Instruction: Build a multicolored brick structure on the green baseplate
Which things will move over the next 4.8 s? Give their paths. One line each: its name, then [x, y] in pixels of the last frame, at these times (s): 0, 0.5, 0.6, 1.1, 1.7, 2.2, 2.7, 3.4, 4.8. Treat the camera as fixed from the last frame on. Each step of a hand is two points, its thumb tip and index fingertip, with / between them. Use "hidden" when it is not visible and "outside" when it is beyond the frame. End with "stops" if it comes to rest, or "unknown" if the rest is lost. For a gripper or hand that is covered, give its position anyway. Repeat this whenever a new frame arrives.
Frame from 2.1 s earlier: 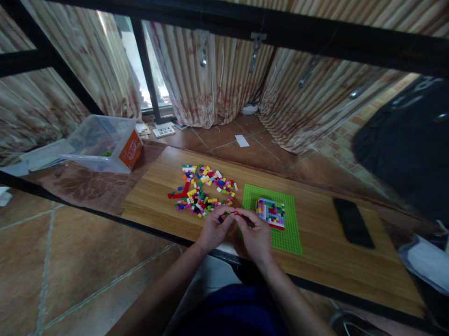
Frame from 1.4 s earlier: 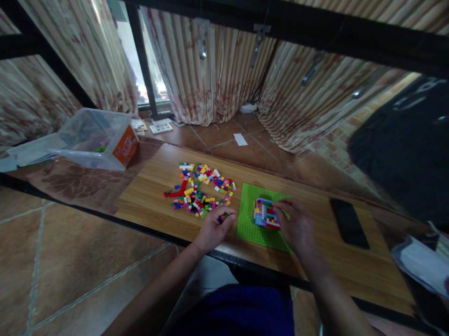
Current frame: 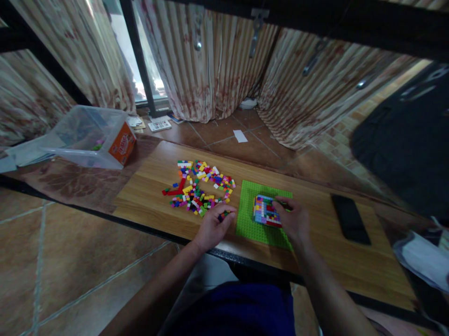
left hand: [234, 214]/[237, 214] [235, 215]/[237, 214] [235, 215]/[237, 214] [235, 215]/[237, 214] [235, 214]/[238, 214] [235, 214]/[238, 215] [234, 215]/[238, 215] [234, 215]/[238, 215] [228, 214]/[231, 201]
right hand: [275, 201]/[275, 200] [270, 212]/[267, 209] [270, 212]/[266, 210] [278, 204]/[275, 203] [273, 204]/[267, 203] [274, 204]/[269, 201] [270, 203]/[267, 206] [273, 202]/[274, 204] [244, 210]/[239, 204]

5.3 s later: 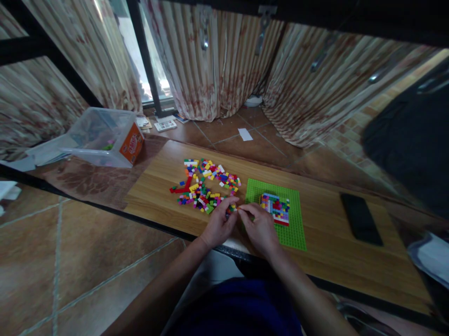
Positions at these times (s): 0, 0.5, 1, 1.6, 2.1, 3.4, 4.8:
small peach brick: [237, 208] [275, 206] [276, 205] [276, 205] [276, 204] hidden hidden
right hand: [240, 209]/[235, 211] [278, 209]/[272, 208] [280, 204]/[277, 209] [279, 209]/[275, 207] [281, 212]/[273, 205] [278, 197]/[278, 192] [271, 202]/[264, 201]

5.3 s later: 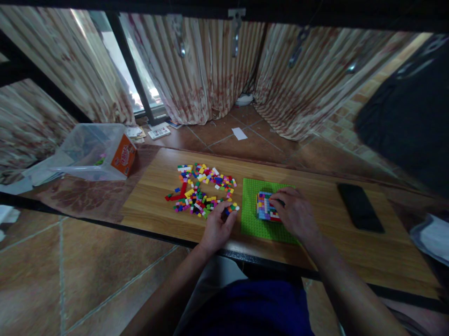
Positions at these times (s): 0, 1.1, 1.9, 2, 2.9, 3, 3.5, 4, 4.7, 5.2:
small white brick: [237, 208] [238, 209] [238, 210] [239, 210] [258, 210] [271, 206] [271, 203] [271, 201] [272, 201] hidden
right hand: [271, 199]/[269, 203] [275, 206]/[269, 203] [250, 213]/[244, 210] [245, 213]/[239, 210] [262, 212]/[256, 210] [274, 209]/[270, 206] [273, 202]/[272, 205] [271, 204]/[269, 204] [273, 204]/[270, 203] [275, 213]/[268, 200]

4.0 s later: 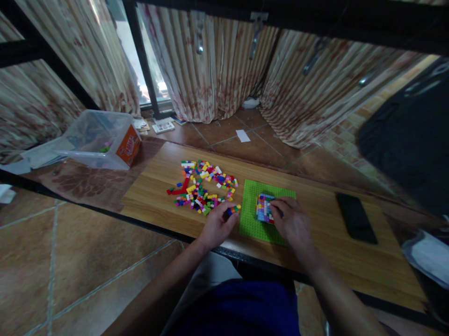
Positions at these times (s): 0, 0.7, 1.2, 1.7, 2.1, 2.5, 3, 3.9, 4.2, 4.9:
small yellow brick: [239, 206] [239, 207] [239, 207] [239, 207] [239, 208] [241, 209] [254, 204] [271, 202] [271, 201] hidden
right hand: [271, 206]/[269, 206] [273, 207]/[270, 206] [274, 216]/[268, 203] [272, 215]/[267, 203] [267, 215]/[262, 206] [245, 210]/[238, 208] [258, 206]/[252, 204] [272, 201]/[269, 207] [274, 204]/[268, 203] [273, 209]/[266, 204]

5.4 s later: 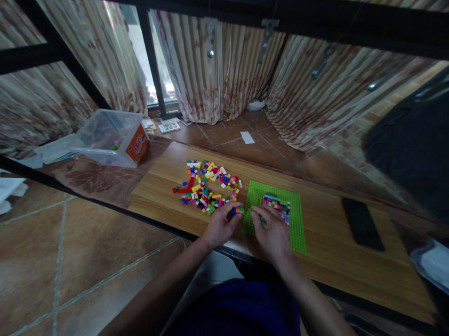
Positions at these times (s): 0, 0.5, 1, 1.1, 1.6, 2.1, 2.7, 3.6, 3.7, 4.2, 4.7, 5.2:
handful of small multicolored bricks: [236, 210] [237, 210] [236, 208] [236, 208] [237, 209] [237, 209] [236, 209] [235, 209] [237, 210] [239, 209] [240, 211] [244, 215]
tiny pale brick: hidden [244, 213] [256, 211] [269, 210] [275, 205] [274, 204] [274, 204] hidden hidden hidden hidden hidden
small orange brick: hidden hidden hidden hidden hidden hidden hidden [239, 207] [240, 207] [243, 209] [245, 209] [247, 211]
left hand: [242, 216]/[244, 207] [243, 215]/[244, 205] [243, 214]/[244, 207] [243, 213]/[244, 208] [243, 214]/[243, 207] [243, 215]/[244, 209] [243, 215]/[244, 207] [242, 214]/[242, 205] [241, 213]/[242, 205] [243, 214]/[243, 211] [245, 217]/[244, 215] [246, 219]/[245, 217]
right hand: [255, 213]/[250, 210] [247, 214]/[242, 213] [259, 214]/[254, 212] [271, 213]/[266, 210] [277, 208]/[275, 209] [277, 206]/[276, 209] [278, 212]/[272, 207] [276, 211]/[270, 208] [272, 211]/[267, 206] [244, 213]/[240, 207] [244, 214]/[241, 213] [247, 213]/[245, 212]

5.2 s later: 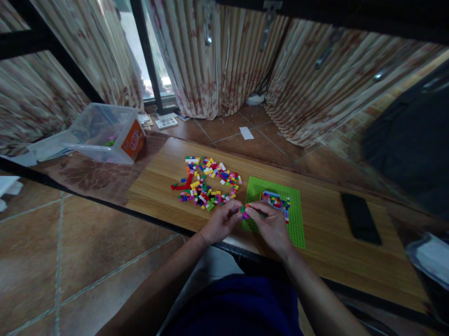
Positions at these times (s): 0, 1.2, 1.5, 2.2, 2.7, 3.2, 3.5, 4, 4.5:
small orange brick: [246, 207] [269, 198] [269, 199] [263, 199] [275, 195] [269, 196] [266, 196] stops
right hand: [246, 210]/[244, 209] [268, 202]/[269, 197] [270, 202]/[271, 197] [263, 203]/[262, 199] [276, 195]/[273, 197] [270, 197]/[269, 199] [268, 196]/[266, 200] [267, 193]/[271, 196] [265, 195]/[264, 194]

